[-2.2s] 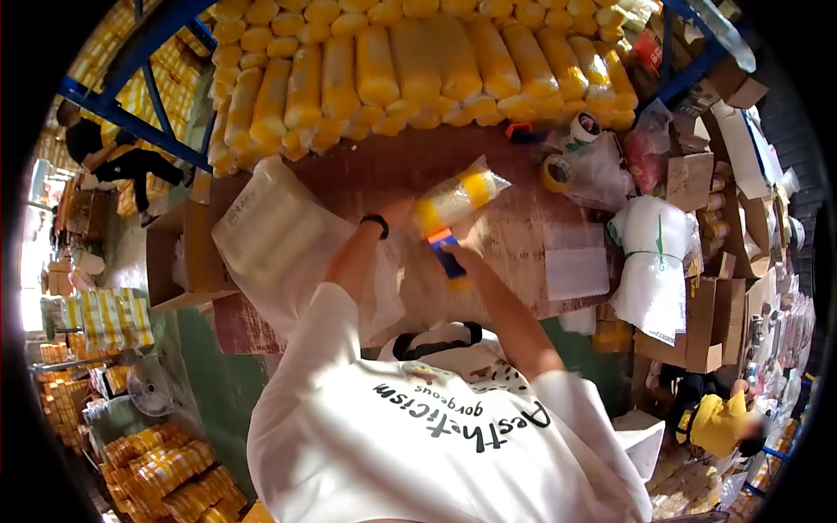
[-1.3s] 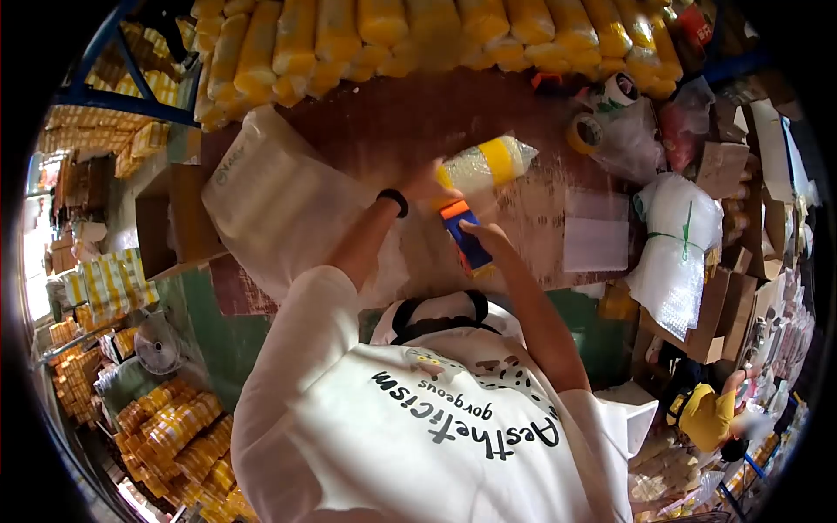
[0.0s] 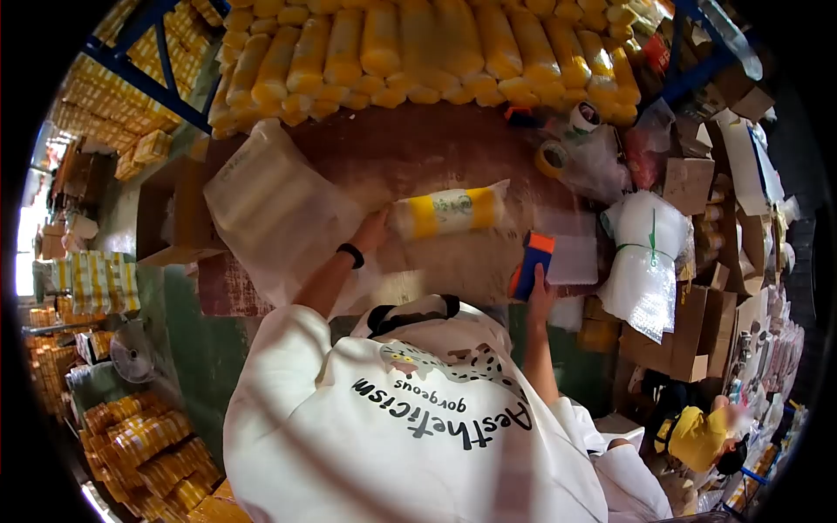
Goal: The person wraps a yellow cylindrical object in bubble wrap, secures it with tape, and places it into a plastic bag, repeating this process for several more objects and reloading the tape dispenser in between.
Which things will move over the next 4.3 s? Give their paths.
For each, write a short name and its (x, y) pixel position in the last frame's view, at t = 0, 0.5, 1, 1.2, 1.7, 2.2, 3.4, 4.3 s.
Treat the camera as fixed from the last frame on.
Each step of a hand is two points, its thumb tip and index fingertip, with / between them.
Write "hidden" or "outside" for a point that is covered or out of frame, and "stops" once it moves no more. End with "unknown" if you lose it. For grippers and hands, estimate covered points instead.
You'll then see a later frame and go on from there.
bubble-wrapped cylinder with yellow tape: (449, 212) (447, 205) (428, 285) (427, 272) (425, 265) (410, 271) (409, 260) (398, 260)
blue and orange tape dispenser: (531, 265) (535, 267) (526, 261) (511, 243) (479, 239) stops
left hand: (389, 228)/(392, 206) (394, 218)/(396, 223) (426, 266)/(425, 272) (448, 286)/(442, 277) (408, 278)/(402, 261) (383, 291)/(384, 287) (362, 278)/(364, 277) (380, 279)/(374, 258)
right hand: (541, 263)/(535, 267) (543, 267)/(537, 266) (530, 262)/(522, 269) (504, 248)/(513, 253) (464, 262)/(455, 235) (440, 251)/(443, 253) (444, 285)/(442, 280) (416, 269)/(420, 254)

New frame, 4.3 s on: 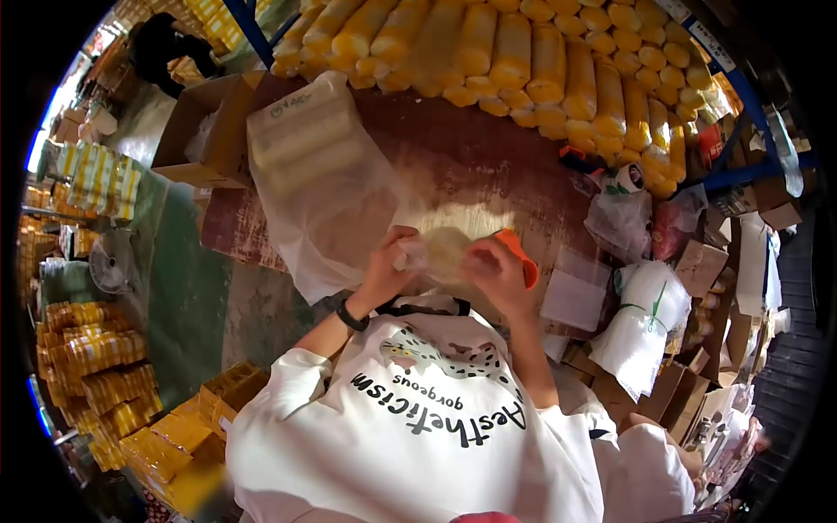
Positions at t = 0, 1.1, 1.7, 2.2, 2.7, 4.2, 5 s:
bubble-wrapped cylinder with yellow tape: (445, 254) (446, 269) (459, 268) (455, 266) stops
blue and orange tape dispenser: (517, 258) (517, 258) (513, 246) (513, 263) (489, 285) (497, 373) (501, 302)
left hand: (419, 266)/(421, 244) (455, 272)/(452, 261) (451, 286)/(461, 278) (445, 294)/(456, 282) (458, 267)/(475, 259) (401, 329)/(413, 334) (437, 267)/(440, 262)
right hand: (461, 268)/(468, 254) (471, 281)/(480, 250) (501, 261)/(509, 255) (492, 300)/(501, 283) (487, 308)/(496, 291) (493, 405)/(525, 386) (504, 328)/(522, 297)

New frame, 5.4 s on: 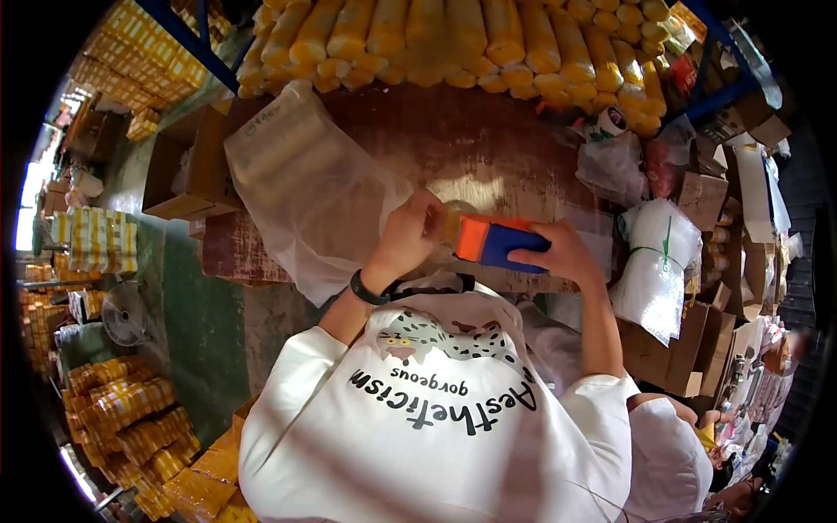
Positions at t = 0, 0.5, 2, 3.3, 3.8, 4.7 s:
bubble-wrapped cylinder with yellow tape: (452, 220) (443, 230) (429, 226) (423, 221) (498, 207) (474, 207)
blue and orange tape dispenser: (502, 243) (500, 240) (482, 241) (470, 264) (549, 264) (576, 263)
left hand: (439, 214)/(435, 209) (429, 217)/(414, 198) (435, 250)/(431, 196) (416, 229)/(415, 197) (490, 205)/(488, 182) (487, 244)/(503, 207)
right hand: (510, 260)/(524, 243) (504, 246)/(514, 243) (488, 250)/(490, 242) (474, 270)/(480, 265) (552, 269)/(561, 265) (579, 264)/(587, 263)

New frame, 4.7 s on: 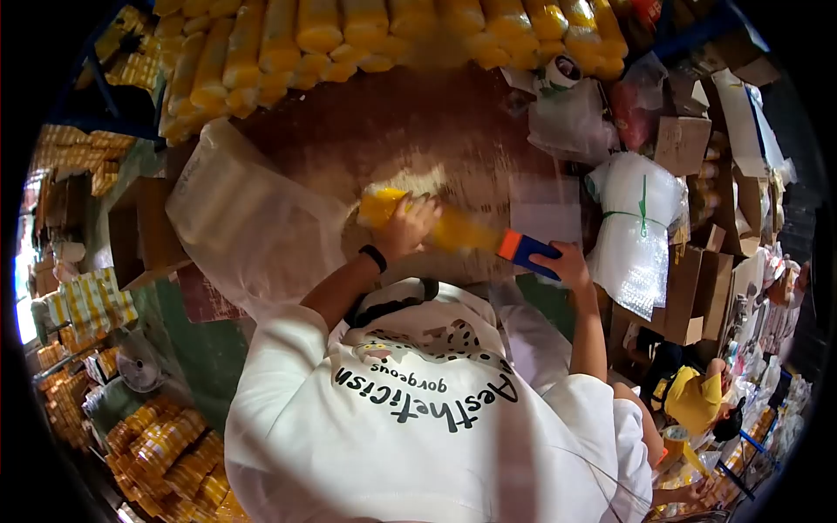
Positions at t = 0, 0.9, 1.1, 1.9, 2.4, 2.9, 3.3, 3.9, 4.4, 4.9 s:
bubble-wrapped cylinder with yellow tape: (405, 216) (417, 217) (415, 220) (366, 234) (381, 229) (399, 230) (390, 241) (383, 229) (378, 230) (376, 221)
blue and orange tape dispenser: (531, 254) (520, 249) (503, 245) (402, 214) (430, 235) (418, 224) (431, 216) (455, 236) (445, 244) (436, 225)
left hand: (431, 246)/(439, 205) (460, 254)/(482, 212) (452, 247)/(479, 215) (384, 248)/(357, 184) (397, 245)/(386, 191) (407, 226)/(389, 186) (397, 213)/(369, 185) (369, 223)/(369, 210) (355, 217)/(357, 210) (354, 196)/(349, 185)
right hand: (533, 257)/(545, 251) (521, 251)/(537, 246) (503, 247)/(524, 243) (407, 212)/(421, 221) (439, 235)/(451, 237) (434, 176)/(435, 184) (457, 183)/(461, 174) (480, 243)/(488, 242) (494, 231)/(489, 236) (486, 206)/(470, 205)

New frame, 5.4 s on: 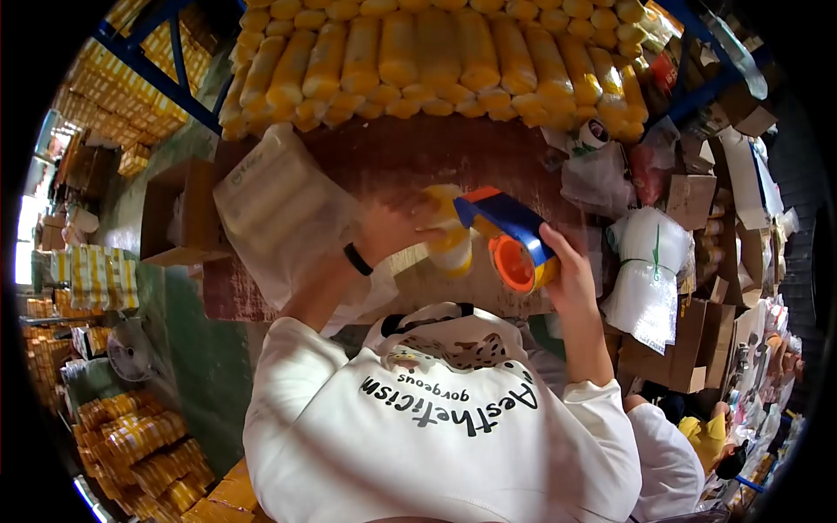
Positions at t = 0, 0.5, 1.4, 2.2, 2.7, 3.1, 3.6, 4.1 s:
bubble-wrapped cylinder with yellow tape: (446, 231) (434, 213) (431, 225) (435, 228) stops
blue and orange tape dispenser: (507, 235) (468, 261) (471, 274) (480, 272) (476, 271) (475, 262) (471, 247) (480, 232)
left hand: (442, 229)/(432, 207) (419, 224)/(422, 191) (431, 178)/(430, 177) (448, 209)/(451, 208) (449, 211)/(453, 209) (454, 218)/(455, 215) (447, 215)/(450, 211) (445, 219)/(447, 216)
right hand: (549, 225)/(538, 224) (472, 283)/(480, 283) (473, 277)/(476, 286) (489, 269)/(482, 276) (476, 275)/(483, 285) (471, 250)/(476, 260) (467, 261)/(455, 236) (474, 218)/(458, 217)

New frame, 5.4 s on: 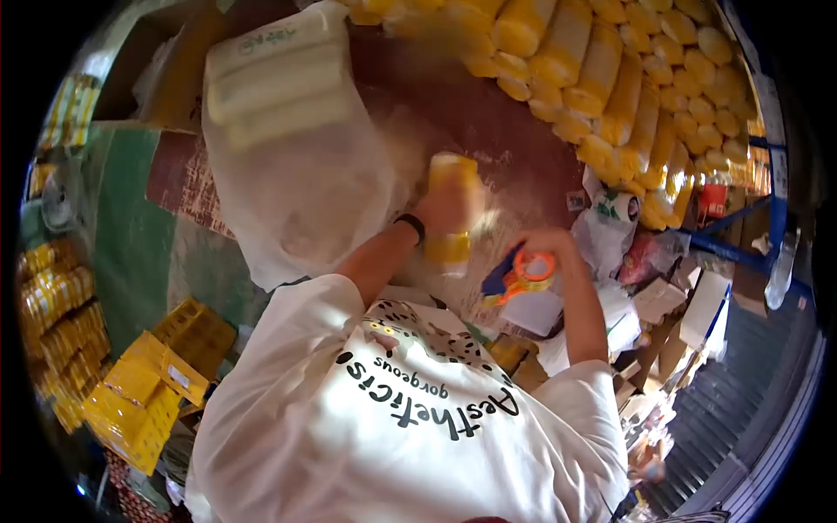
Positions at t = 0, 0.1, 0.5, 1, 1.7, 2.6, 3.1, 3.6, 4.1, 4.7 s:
bubble-wrapped cylinder with yellow tape: (451, 213) (450, 214) (452, 204) (451, 164) (445, 172) stops
blue and orange tape dispenser: (521, 272) (542, 277) (537, 266) (525, 272) stops
left hand: (471, 218)/(475, 210) (475, 222)/(478, 210) (449, 292)/(474, 266) (425, 235)/(447, 227) (355, 345)/(346, 330) (315, 402)/(319, 393) (327, 410)/(328, 403) (343, 366)/(340, 367) (348, 356)/(348, 357) (347, 367)/(348, 368)
right hand: (525, 262)/(502, 261) (558, 273)/(536, 262) (542, 282)/(560, 273) (510, 308)/(534, 303) (433, 354)/(432, 352) (431, 388)/(430, 386) (442, 374)/(441, 373) (498, 296)/(499, 294) (486, 297)/(491, 296) (508, 307)/(517, 311)

